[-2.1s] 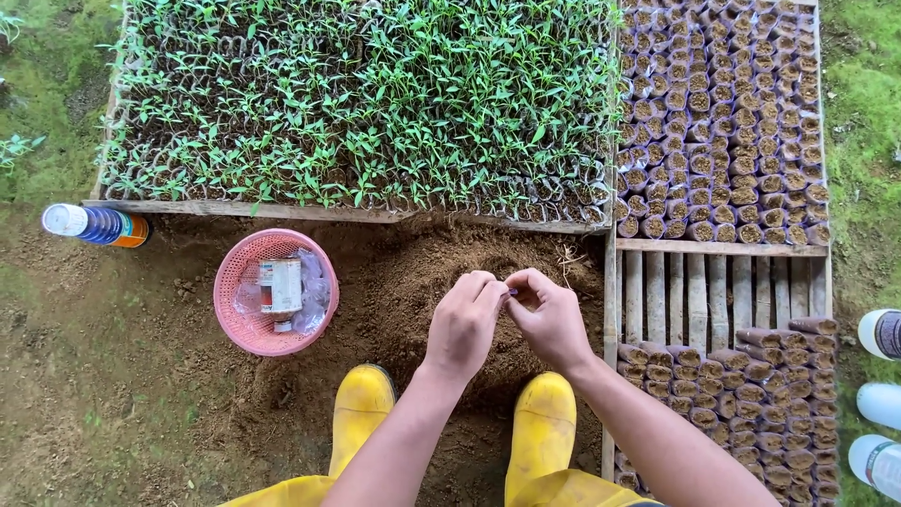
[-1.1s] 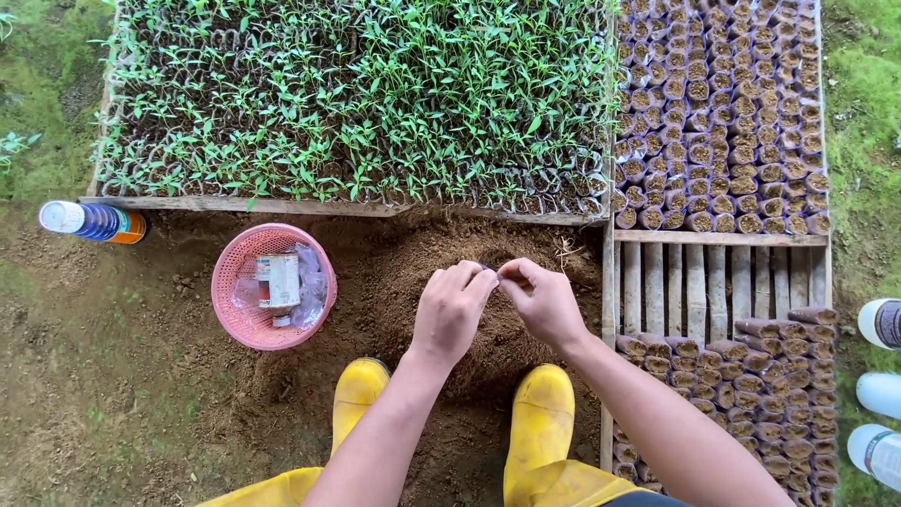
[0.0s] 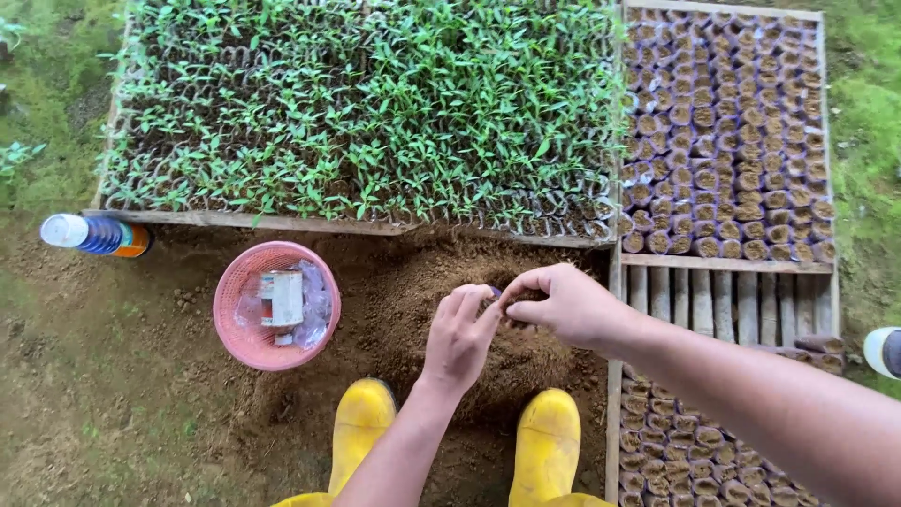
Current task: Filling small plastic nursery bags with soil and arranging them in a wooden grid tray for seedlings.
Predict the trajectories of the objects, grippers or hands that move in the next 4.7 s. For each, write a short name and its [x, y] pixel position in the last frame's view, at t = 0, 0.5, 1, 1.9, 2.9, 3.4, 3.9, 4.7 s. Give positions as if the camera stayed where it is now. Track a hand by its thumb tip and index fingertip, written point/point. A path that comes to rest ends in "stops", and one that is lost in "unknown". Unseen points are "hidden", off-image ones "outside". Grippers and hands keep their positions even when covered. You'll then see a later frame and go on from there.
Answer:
small purple plastic nursery bag: [493, 296] [501, 308] [502, 312] [511, 313] [494, 334] [509, 344] [506, 350] [480, 324]
left hand: [499, 310]/[499, 307] [507, 317]/[507, 319] [508, 321]/[510, 323] [515, 326]/[522, 323] [460, 303]/[506, 304] [482, 305]/[522, 318] [480, 306]/[524, 325] [449, 287]/[485, 303]
right hand: [512, 318]/[498, 311] [513, 318]/[492, 317] [520, 307]/[505, 314] [529, 313]/[506, 301] [497, 338]/[483, 327] [516, 345]/[518, 333] [500, 346]/[515, 337] [502, 339]/[500, 340]

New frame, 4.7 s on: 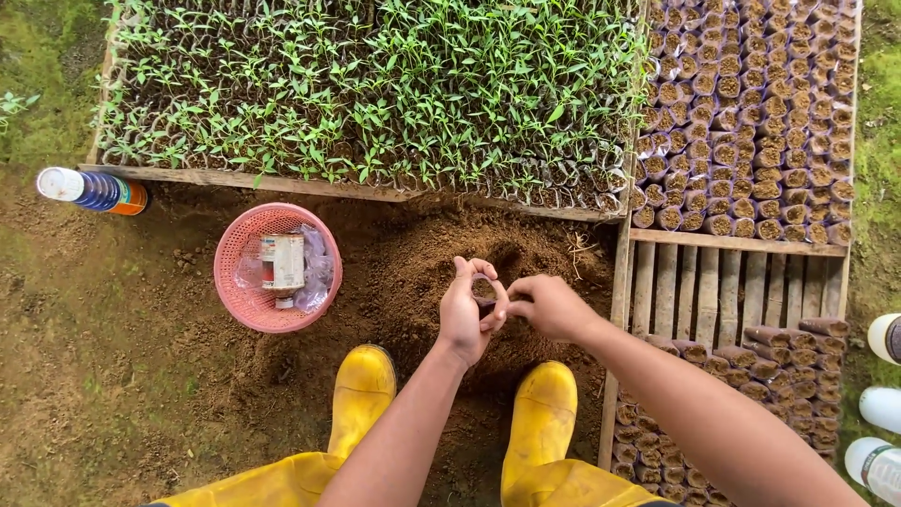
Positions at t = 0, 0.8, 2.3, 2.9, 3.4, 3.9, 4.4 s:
small purple plastic nursery bag: [484, 296] [495, 303] [503, 307] [508, 309] [507, 308] [515, 314] [519, 318]
left hand: [454, 257]/[490, 274] [467, 267]/[503, 288] [476, 273]/[505, 289] [484, 277]/[510, 294] [480, 276]/[512, 294] [491, 273]/[521, 295] [500, 278]/[522, 302]
right hand: [505, 312]/[503, 313] [518, 306]/[496, 302] [519, 317]/[510, 315] [517, 318]/[522, 313] [519, 319]/[518, 304] [534, 299]/[528, 299] [538, 302]/[532, 304]

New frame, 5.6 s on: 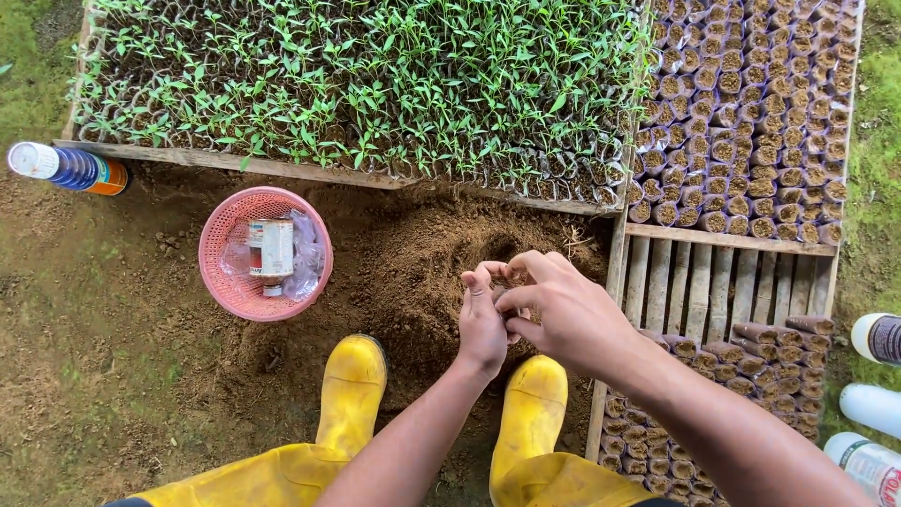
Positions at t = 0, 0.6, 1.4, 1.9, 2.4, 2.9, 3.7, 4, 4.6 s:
left hand: [462, 270]/[509, 278] [479, 263]/[515, 279] [483, 255]/[523, 278] [483, 255]/[524, 277] [484, 257]/[525, 275] [484, 259]/[525, 275] [491, 263]/[528, 281] [488, 261]/[527, 279] [484, 261]/[525, 277]
right hand: [516, 321]/[503, 315] [516, 304]/[523, 315] [541, 293]/[524, 297] [544, 302]/[524, 309] [542, 305]/[537, 323] [537, 311]/[536, 321] [538, 315]/[537, 319] [536, 308]/[544, 316] [513, 307]/[526, 309]

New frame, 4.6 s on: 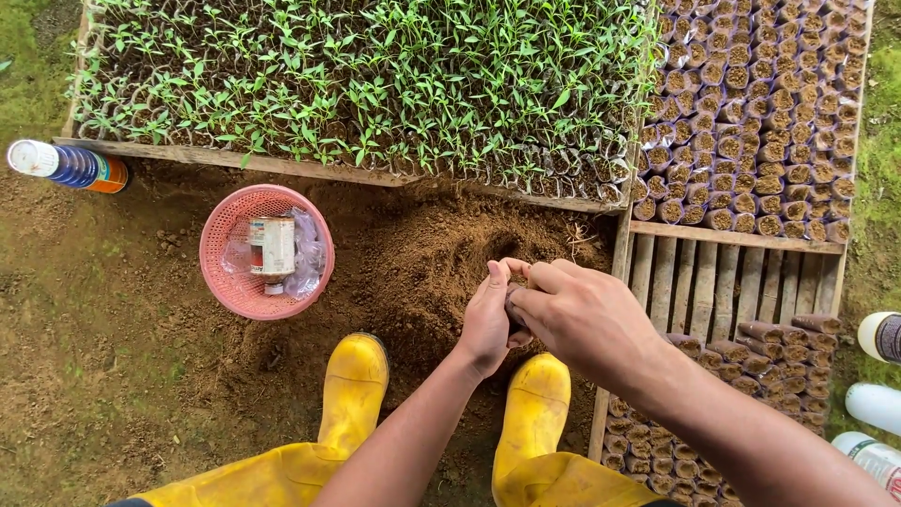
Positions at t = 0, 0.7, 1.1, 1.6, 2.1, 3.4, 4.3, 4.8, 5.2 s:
left hand: [488, 259]/[530, 276] [483, 257]/[522, 276] [475, 254]/[514, 273] [484, 255]/[514, 274] [501, 259]/[529, 286] [505, 263]/[543, 295] [477, 252]/[528, 280] [489, 251]/[531, 281] [473, 255]/[524, 286]
right hand: [517, 306]/[531, 309] [520, 287]/[522, 300] [558, 270]/[549, 261] [518, 291]/[510, 296] [517, 304]/[519, 293] [521, 311]/[539, 298] [515, 288]/[533, 275] [515, 288]/[529, 288] [510, 294]/[532, 285]

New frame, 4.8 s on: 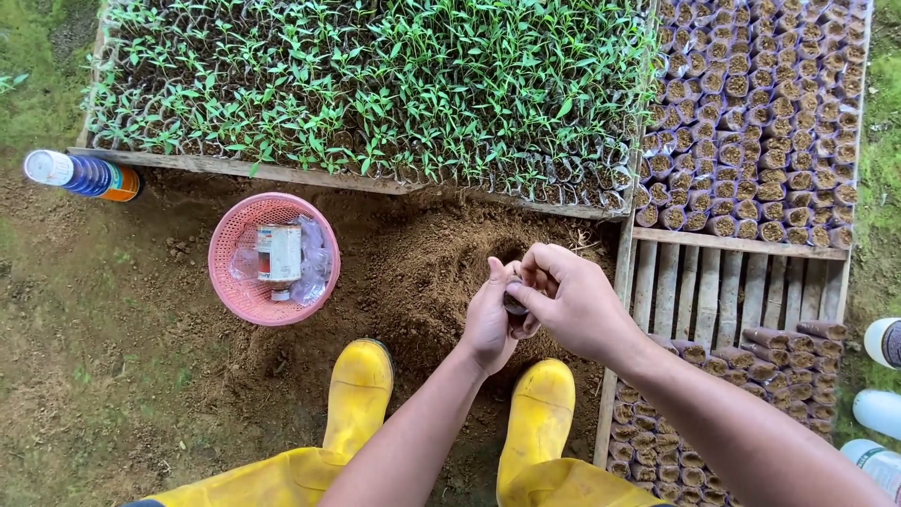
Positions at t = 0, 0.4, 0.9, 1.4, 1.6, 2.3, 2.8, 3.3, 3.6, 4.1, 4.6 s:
small purple plastic nursery bag: [515, 297] [512, 299] [490, 297] [492, 299] [491, 299] [498, 299] [489, 297] [491, 300] [495, 300] [483, 294] [477, 292]
left hand: [490, 256]/[532, 286] [474, 260]/[525, 291] [470, 260]/[501, 283] [465, 259]/[501, 283] [463, 262]/[501, 287] [466, 262]/[509, 285] [453, 265]/[495, 283] [459, 265]/[498, 284] [467, 265]/[505, 286] [454, 261]/[491, 283] [445, 258]/[484, 279]
right hand: [515, 292]/[529, 292] [510, 298]/[532, 289] [545, 263]/[518, 250] [518, 285]/[517, 282] [499, 311]/[498, 304] [511, 310]/[512, 305] [585, 250]/[582, 246] [560, 267]/[534, 259] [502, 294]/[481, 278] [502, 287]/[491, 275] [518, 285]/[506, 275]

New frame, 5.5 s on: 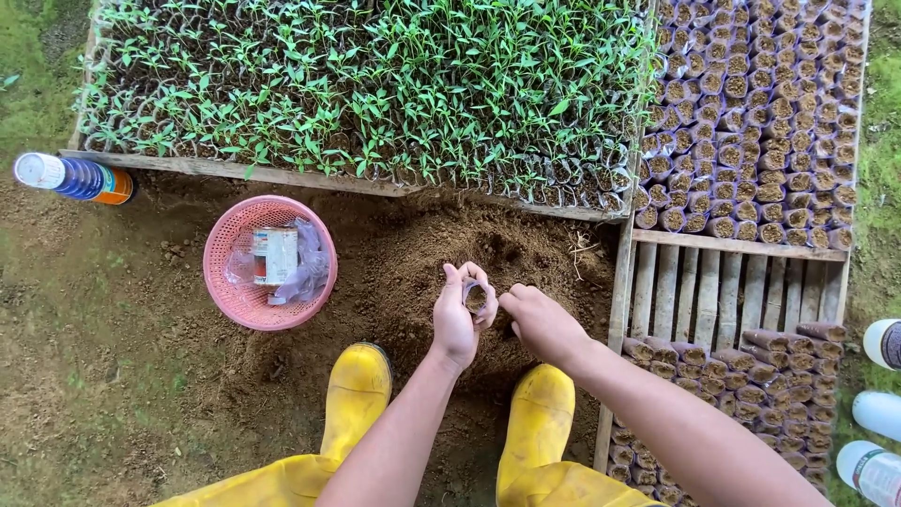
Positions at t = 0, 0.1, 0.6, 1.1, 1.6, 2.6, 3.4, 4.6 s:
small purple plastic nursery bag: [474, 296] [475, 298] [475, 300] [479, 302] [485, 305] [499, 312] stops
left hand: [444, 262]/[485, 283] [443, 264]/[484, 285] [441, 267]/[483, 289] [445, 269]/[489, 289] [453, 271]/[497, 294] [479, 275]/[510, 301] [477, 269]/[513, 298] [478, 265]/[508, 297]
right hand: [518, 328]/[512, 313] [512, 320]/[506, 311] [522, 293]/[514, 287] [510, 311]/[487, 298] [511, 315]/[486, 311] [509, 313]/[515, 309] [510, 312]/[519, 303] [532, 303]/[519, 305]

